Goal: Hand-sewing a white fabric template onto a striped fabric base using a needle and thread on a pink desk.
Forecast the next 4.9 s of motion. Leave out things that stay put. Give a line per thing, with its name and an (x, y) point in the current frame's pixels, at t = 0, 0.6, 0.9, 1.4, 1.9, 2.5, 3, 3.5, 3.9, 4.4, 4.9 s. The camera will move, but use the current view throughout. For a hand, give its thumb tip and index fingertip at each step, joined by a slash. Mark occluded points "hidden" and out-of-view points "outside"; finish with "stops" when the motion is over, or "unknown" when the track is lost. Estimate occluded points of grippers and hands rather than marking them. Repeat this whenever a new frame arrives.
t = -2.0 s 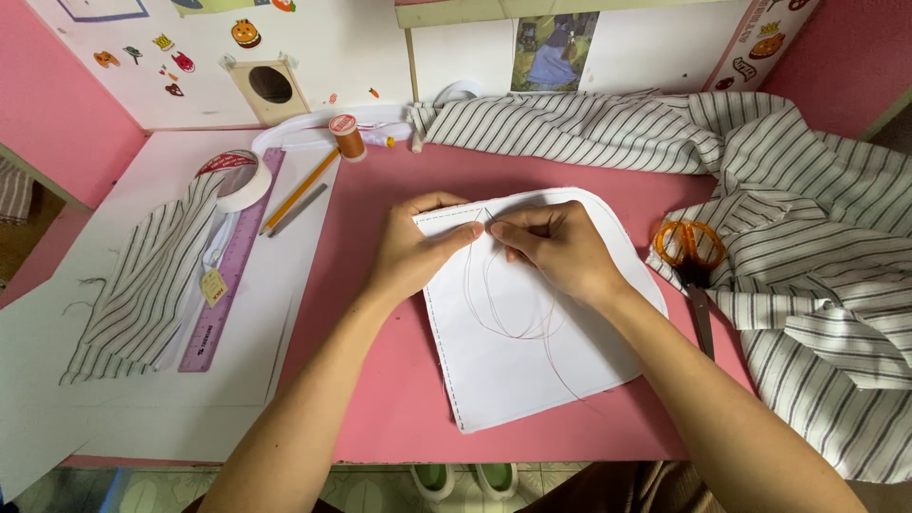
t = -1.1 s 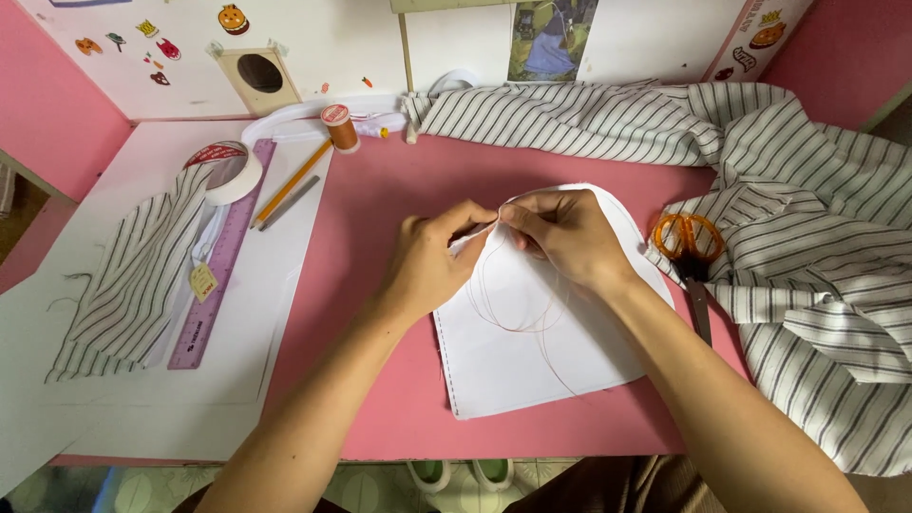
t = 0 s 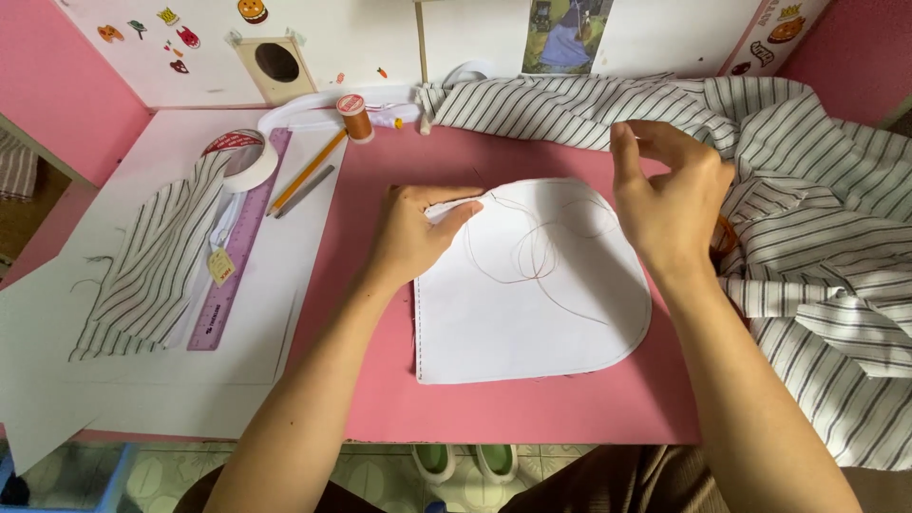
white template with striped fabric backing: (527, 285) (530, 376) (500, 358) (504, 369) (497, 381) (470, 408) (496, 326) (507, 296) (521, 295) (522, 296) (553, 309)
sewing needle with orange thread: (617, 125) (631, 133) (669, 121) (506, 203) (681, 153) (757, 116) (633, 158) (523, 192) (501, 198) (507, 199) (522, 205)
left hand: (467, 205)/(487, 190) (525, 269)/(530, 252) (484, 252)/(485, 231) (495, 266)/(495, 249) (476, 274)/(484, 257) (425, 266)/(433, 256) (468, 228)/(477, 187) (474, 207)/(467, 187) (483, 204)/(477, 187) (489, 206)/(492, 188) (498, 226)/(521, 210)
right hand: (596, 153)/(598, 141) (636, 133)/(619, 153) (679, 119)/(661, 145) (516, 210)/(507, 232) (681, 159)/(680, 157) (758, 127)/(748, 128) (635, 166)/(635, 170) (531, 197)/(531, 193) (517, 203)/(521, 211) (520, 207)/(526, 217) (532, 209)/(535, 218)

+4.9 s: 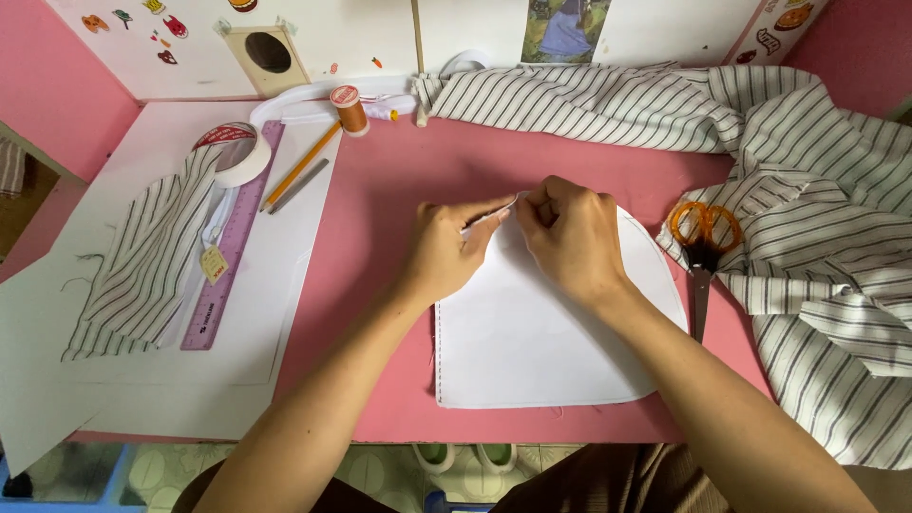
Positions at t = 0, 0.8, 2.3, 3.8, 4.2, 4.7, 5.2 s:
white template with striped fabric backing: (550, 306) (484, 326) (449, 275) (450, 272) (436, 276) (426, 270) (421, 270)
sewing needle with orange thread: (519, 200) (603, 136) (497, 213) (505, 205) (513, 198) (507, 201) (505, 199)
left hand: (495, 221)/(517, 205) (461, 215)/(459, 199) (477, 246)/(506, 187) (478, 198)/(503, 175) (534, 244)/(521, 182) (528, 229)/(506, 169) (519, 205)/(499, 173)
right hand: (529, 204)/(533, 213) (603, 140)/(601, 149) (498, 222)/(505, 228) (509, 209)/(513, 216) (519, 195)/(523, 205) (515, 197)/(514, 201) (508, 198)/(501, 202)

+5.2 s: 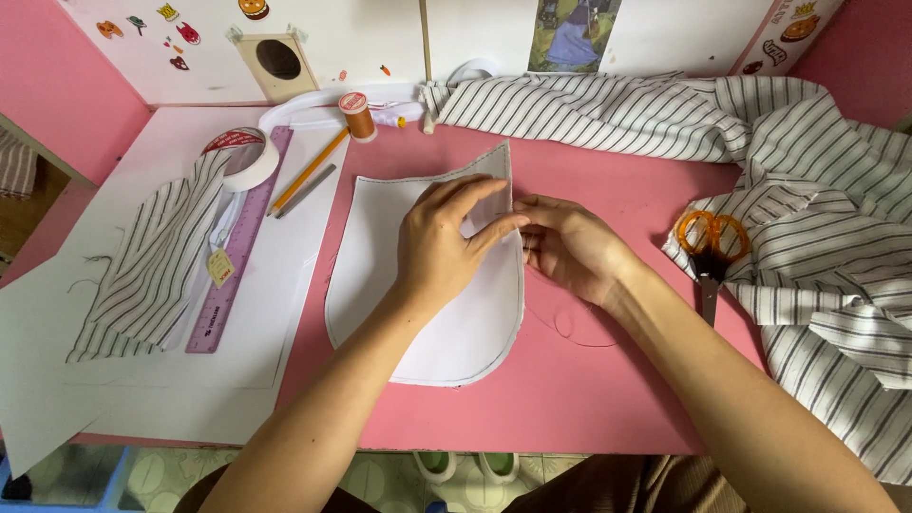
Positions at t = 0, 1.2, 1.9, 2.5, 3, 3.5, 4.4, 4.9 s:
white template with striped fabric backing: (425, 278) (504, 266) (515, 284) (515, 284) (508, 328) (486, 224) (554, 269) (533, 246)
sewing needle with orange thread: (509, 208) (471, 186) (496, 197) (503, 204) (525, 172) (509, 328) (517, 191) (583, 163)
left hand: (523, 214)/(504, 182) (463, 187)/(460, 189) (485, 193)/(479, 194) (493, 200)/(493, 198) (489, 228)/(499, 201) (400, 175)/(392, 174) (496, 213)/(498, 197) (468, 196)/(460, 182)
right hand: (513, 206)/(505, 211) (556, 193)/(558, 172) (517, 204)/(511, 203) (516, 207)/(510, 206) (531, 190)/(525, 195) (516, 326)/(516, 336) (529, 197)/(519, 199) (607, 173)/(592, 175)

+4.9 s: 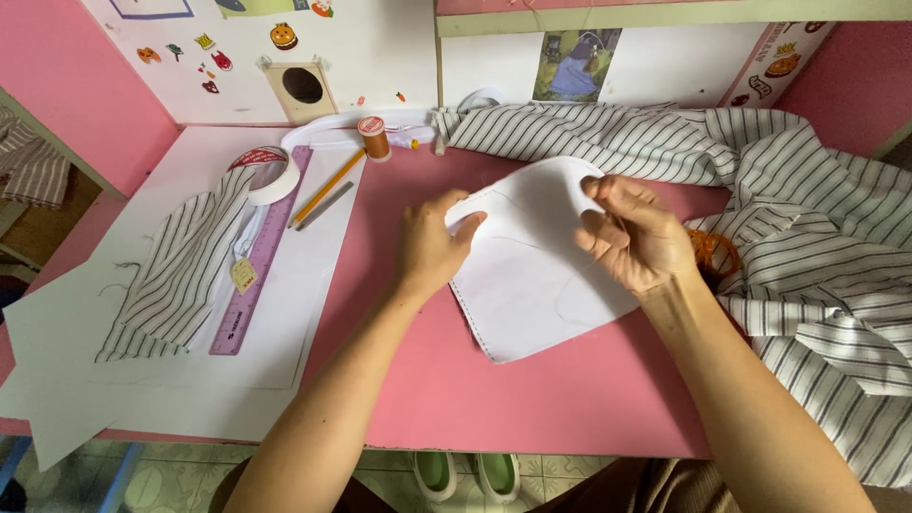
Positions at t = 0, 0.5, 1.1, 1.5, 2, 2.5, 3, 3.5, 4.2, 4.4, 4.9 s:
white template with striped fabric backing: (539, 259) (516, 223) (533, 224) (557, 239) (535, 227) (534, 233) (551, 288) (559, 299) (562, 300) (563, 299) (582, 307)
sewing needle with orange thread: (586, 182) (503, 328) (495, 352) (497, 360) (499, 375) (494, 374) (546, 191) (526, 208) (525, 209) (526, 209) (526, 218)
left hand: (478, 212)/(470, 199) (433, 190)/(431, 190) (462, 201)/(477, 186) (492, 218)/(513, 224) (462, 187)/(467, 172) (484, 200)/(474, 197) (497, 227)/(489, 208) (512, 229)/(506, 206) (516, 227)/(508, 199) (515, 226)/(507, 199) (513, 235)/(524, 218)
right hand: (608, 192)/(594, 194) (507, 318)/(503, 330) (505, 351)/(494, 356) (506, 358)/(497, 363) (505, 375)/(499, 379) (499, 374)/(495, 379) (552, 200)/(540, 205) (535, 213)/(523, 226) (535, 216)/(523, 230) (536, 216)/(522, 228) (540, 221)/(532, 229)

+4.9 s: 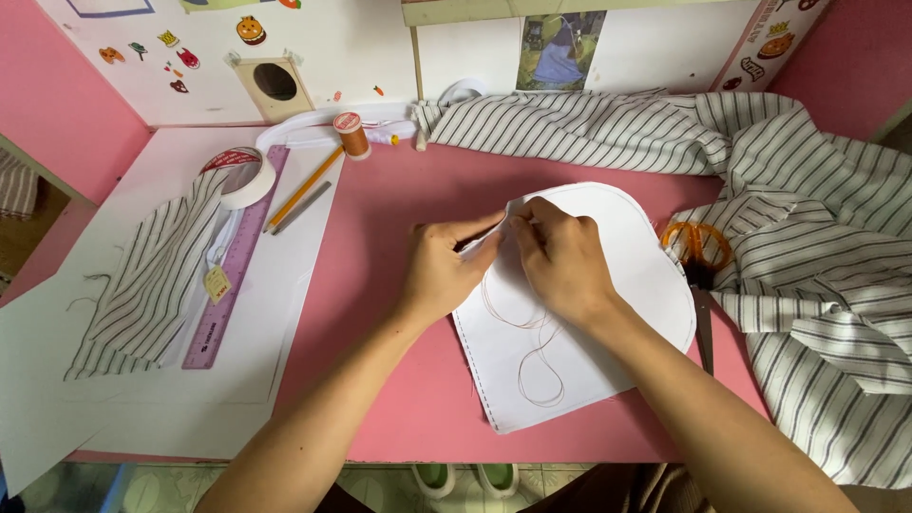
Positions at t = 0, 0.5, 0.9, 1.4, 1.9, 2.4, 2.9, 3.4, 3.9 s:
white template with striped fabric backing: (570, 309) (542, 291) (550, 312) (547, 331) (483, 349) (495, 340) (500, 371) (499, 378) (498, 380)
sewing needle with orange thread: (510, 217) (508, 214) (518, 218) (540, 192) (678, 140) (637, 143) (533, 194) (526, 202) (561, 183)
left hand: (497, 235)/(507, 218) (478, 220)/(489, 202) (494, 229)/(511, 218) (505, 245)/(523, 232) (447, 254)/(435, 230) (442, 237)/(439, 201) (486, 280)/(483, 251) stops
right hand: (525, 220)/(517, 228) (520, 222)/(515, 239) (527, 220)/(531, 246) (534, 197)/(528, 217) (686, 138)/(668, 148) (640, 145)/(639, 148) (543, 207)/(532, 205) (523, 211)/(514, 232) (567, 185)/(555, 193)

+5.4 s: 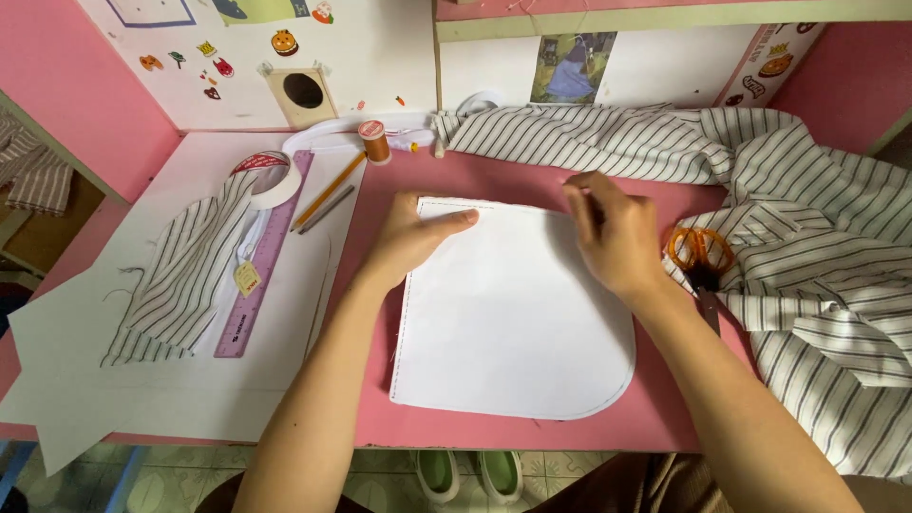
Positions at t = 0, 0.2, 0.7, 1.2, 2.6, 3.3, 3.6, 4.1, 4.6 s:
white template with striped fabric backing: (510, 309) (522, 308) (531, 310) (534, 310) (519, 300) (515, 338) (496, 330) (462, 290) (458, 290)
sewing needle with orange thread: (566, 185) (516, 217) (514, 216) (516, 214) (513, 212) (552, 186) (553, 186) (535, 202) (514, 231)
left hand: (464, 231)/(453, 201) (491, 217)/(478, 189) (500, 217)/(498, 200) (499, 214)/(502, 199) (481, 204)/(480, 187) (492, 223)/(497, 201) (501, 223)/(487, 198) (499, 263)/(519, 248) (491, 263)/(515, 248)
right hand: (564, 189)/(560, 192) (525, 217)/(524, 221) (527, 218)/(533, 227) (528, 216)/(530, 226) (528, 218)/(517, 237) (557, 191)/(547, 205) (557, 190)/(541, 205) (541, 201)/(534, 227) (525, 233)/(530, 246)

